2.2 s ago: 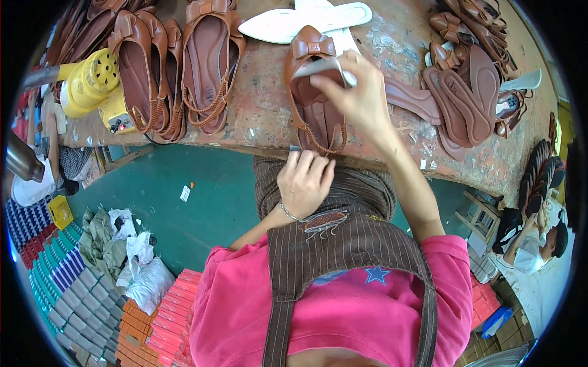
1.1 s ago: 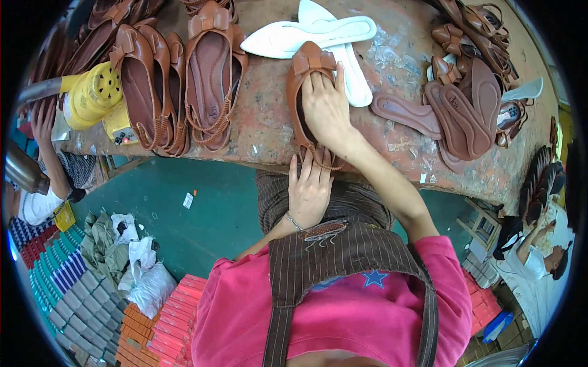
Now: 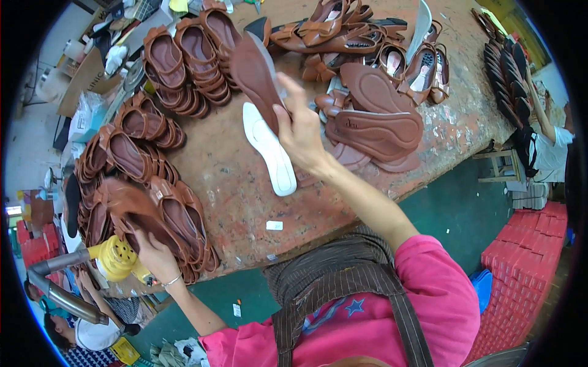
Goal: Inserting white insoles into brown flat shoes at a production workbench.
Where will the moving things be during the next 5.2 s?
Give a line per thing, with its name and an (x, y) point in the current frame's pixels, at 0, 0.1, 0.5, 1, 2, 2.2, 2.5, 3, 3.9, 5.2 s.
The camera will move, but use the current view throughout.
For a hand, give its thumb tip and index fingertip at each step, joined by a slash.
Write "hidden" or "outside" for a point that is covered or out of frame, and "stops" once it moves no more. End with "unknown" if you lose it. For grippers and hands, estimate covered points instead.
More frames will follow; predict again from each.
brown slingback flat with bow: (133, 216) (139, 236) (142, 246) stops
brown slingback flat with bow: (308, 32) (308, 32) (308, 32) (288, 65) (276, 228) (273, 231) (275, 232) (281, 228) (266, 199) (266, 195)
white and brown insole: (138, 228) (141, 243) hidden hidden (144, 252) stops
white and brown insole: (259, 81) (275, 118) (269, 200) (336, 167) (288, 223) (287, 223) (283, 226) (285, 225) (275, 239) (266, 213)
left hand: (151, 234)/(142, 232) (161, 236)/(152, 234) (210, 126)/(206, 106) (326, 82)/(294, 31) (240, 243)/(234, 234) (247, 239)/(236, 233) (248, 234)/(240, 231) (239, 228)/(240, 232) (297, 257)/(293, 251) (315, 243)/(302, 227)
right hand: (278, 111)/(272, 96) (291, 125)/(280, 103) (273, 191)/(272, 200) (337, 149)/(317, 145) (276, 240)/(264, 234) (271, 240)/(261, 234) (273, 239)/(261, 231) (287, 243)/(273, 233) (295, 250)/(282, 243) (265, 203)/(249, 184)

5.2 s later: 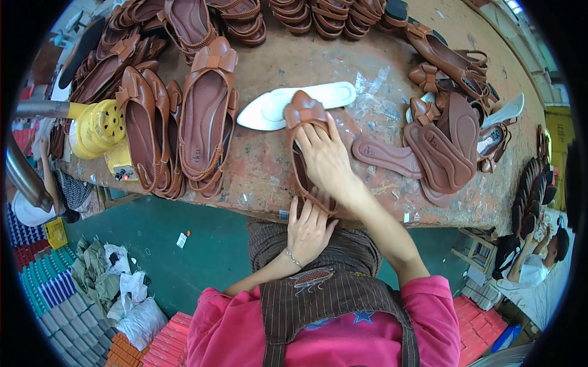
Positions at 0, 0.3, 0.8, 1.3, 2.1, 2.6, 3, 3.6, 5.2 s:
brown slingback flat with bow: (311, 147) (315, 145) (320, 147) (321, 154) (308, 61) (301, 83) stops
brown slingback flat with bow: (446, 60) (446, 60) (446, 60) (446, 60) (446, 60) (437, 50) (347, 143) (297, 186) (319, 176)
white and brown insole: (311, 165) (314, 163) (319, 164) (317, 164) (305, 66) (300, 86) stops
white and brown insole: (289, 103) (289, 103) (289, 103) (284, 104) (454, 140) (480, 207) (460, 211) (332, 190) (332, 158)
left hand: (326, 220)/(326, 199) (330, 212)/(328, 189) (330, 209)/(326, 189) (328, 200)/(326, 183) (301, 121)/(288, 110) (443, 58)/(431, 64) (309, 156)/(309, 154) (257, 203)/(245, 191) (289, 204)/(285, 211)
right hand: (309, 154)/(304, 125) (310, 154)/(311, 117) (311, 141)/(312, 118) (271, 127)/(266, 93) (484, 144)/(491, 130) (471, 211)/(455, 199) (456, 222)/(449, 179) (321, 204)/(309, 194) (340, 145)/(350, 127)

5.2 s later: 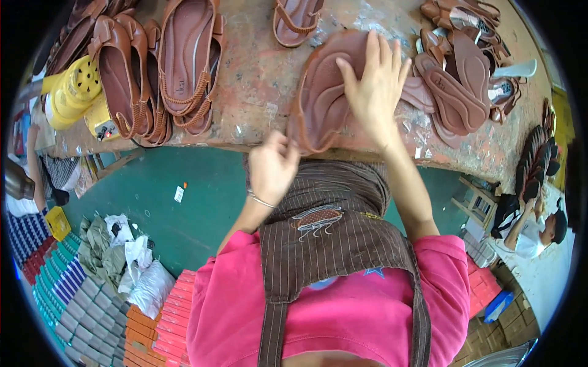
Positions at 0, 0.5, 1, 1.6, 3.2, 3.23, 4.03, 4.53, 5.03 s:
brown slingback flat with bow: (322, 101) (324, 80) (320, 80) (312, 77) outside stops
white and brown insole: (335, 83) (330, 110) (319, 99) (324, 93) outside stops
white and brown insole: hidden hidden hidden hidden (421, 8) (430, 6) (441, 52) (419, 57) (442, 1)
white and brown insole: hidden hidden hidden hidden (390, 79) (399, 72) (459, 85) (457, 92) (472, 111)
white and brown insole: hidden hidden hidden hidden hidden hidden (451, 27) (443, 44) (466, 79)
left hand: (289, 136)/(284, 144) (336, 173)/(335, 146) (335, 165)/(336, 138) (332, 162)/(333, 138) (382, 39)/(387, 24) (390, 42)/(396, 26) (461, 43)/outside (433, 40)/outside (406, 4)/outside
right hand: (343, 69)/(354, 50) (329, 123)/(318, 95) (324, 76)/(322, 54) (312, 76)/(311, 65) (406, 112)/(452, 63) (406, 111)/(458, 64) (469, 93)/(462, 67) (485, 102)/(462, 71) (494, 121)/(479, 92)

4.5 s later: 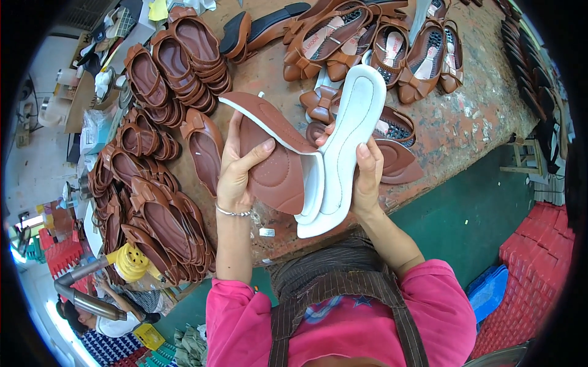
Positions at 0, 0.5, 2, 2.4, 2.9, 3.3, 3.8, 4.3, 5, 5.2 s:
brown slingback flat with bow: (236, 35) (236, 35) (236, 35) (236, 35) (236, 35) (236, 35) (236, 35) (216, 31) (231, 218) (196, 207)
white and brown insole: (271, 174) (274, 86) stops
white and brown insole: (347, 147) (392, 134) (307, 175) (303, 184) (341, 135) (296, 147) (318, 131) stops
white and brown insole: (285, 133) (343, 127) (282, 200) (275, 242) (254, 232) (257, 216) (302, 191) (335, 153) (362, 167) (339, 184)
left hand: (272, 144)/(250, 105) (249, 121)/(208, 99) (287, 225)/(286, 190) (269, 242)/(290, 217) (231, 249)/(262, 231) (240, 242)/(247, 237) (229, 107)/(224, 98) (189, 34)/(182, 35) (214, 254)/(216, 238) (207, 244)/(201, 226)
right hand: (362, 142)/(333, 124) (407, 133)/(372, 117) (310, 209)/(300, 184) (311, 221)/(298, 195) (325, 173)/(318, 130) (280, 198)/(267, 172) (291, 185)/(280, 168) (332, 156)/(320, 132) (375, 131)/(340, 122) (348, 152)/(321, 140)

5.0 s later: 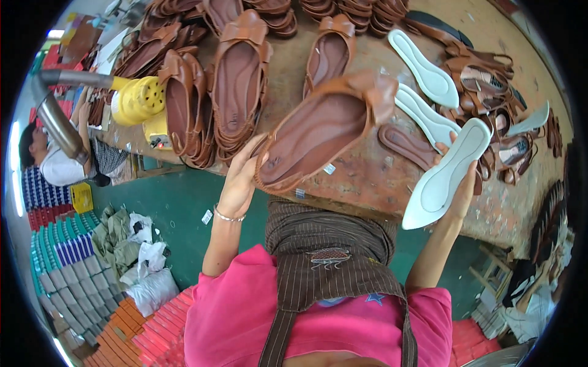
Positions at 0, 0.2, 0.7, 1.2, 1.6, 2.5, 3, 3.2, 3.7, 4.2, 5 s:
brown slingback flat with bow: (322, 128) (312, 89) (200, 74) (210, 69) (184, 80) (193, 87) stops
brown slingback flat with bow: (503, 158) (503, 158) (503, 158) (503, 158) (503, 158) (507, 149) (542, 138) (446, 157) (303, 173) (291, 174) (299, 180)
white and brown insole: (447, 174) (425, 173) (407, 181) (362, 162) (416, 150) (435, 201) (429, 210) (436, 207) (348, 176) (326, 170) (327, 170)
left hand: (263, 151)/(271, 137) (276, 134)/(275, 112) (192, 127)/(193, 109) (245, 106)/(223, 89) (219, 110)/(196, 102) (491, 144)/(496, 140) (528, 155)/(523, 116) (424, 204)/(422, 142) (259, 185)/(252, 175) (275, 176)/(263, 165) (267, 166)/(267, 169)
right hand: (478, 160)/(451, 134) (457, 158)/(432, 132) (434, 162)/(411, 142) (355, 148)/(352, 131) (411, 126)/(414, 113) (445, 190)/(422, 163) (436, 197)/(423, 168) (449, 196)/(431, 179) (334, 188)/(324, 174) (295, 181)/(288, 171) (294, 191)/(281, 178)

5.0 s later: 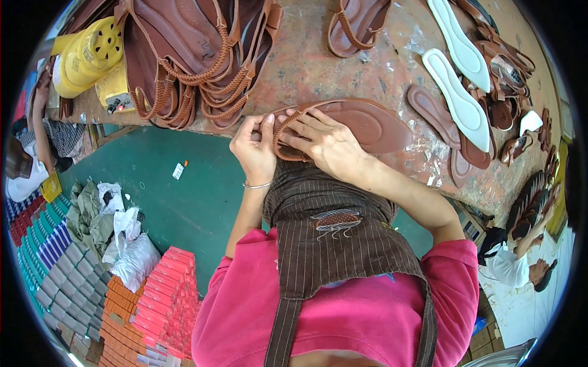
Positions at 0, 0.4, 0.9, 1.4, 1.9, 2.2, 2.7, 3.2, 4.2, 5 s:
brown slingback flat with bow: (312, 136) (345, 120) (369, 96) (368, 98) (366, 98) (367, 95) (367, 94) (369, 95) (115, 38) outside
white and brown insole: (457, 99) (457, 99) (457, 99) (457, 99) (457, 99) (457, 99) (457, 99) (457, 99) (455, 98) (431, 162)
white and brown insole: (347, 127) (368, 114) (372, 126) (368, 117) (376, 96) (374, 97) (374, 96) (361, 114) (114, 49) outside
left hand: (269, 117)/(267, 120) (301, 139)/(294, 148) (348, 179)/(351, 157) (351, 173)/(356, 151) (349, 170)/(353, 154) (349, 167)/(352, 151) (346, 165)/(356, 143) (354, 167)/(359, 142) (111, 69)/(103, 70) (461, 91)/(475, 103)
right hand: (307, 149)/(290, 133) (370, 93)/(379, 72) (357, 140)/(357, 113) (364, 101)/(367, 72) (352, 107)/(359, 75) (350, 95)/(358, 67) (355, 89)/(364, 60) (355, 73)/(358, 66) (450, 133)/(453, 122) (428, 155)/(446, 137)

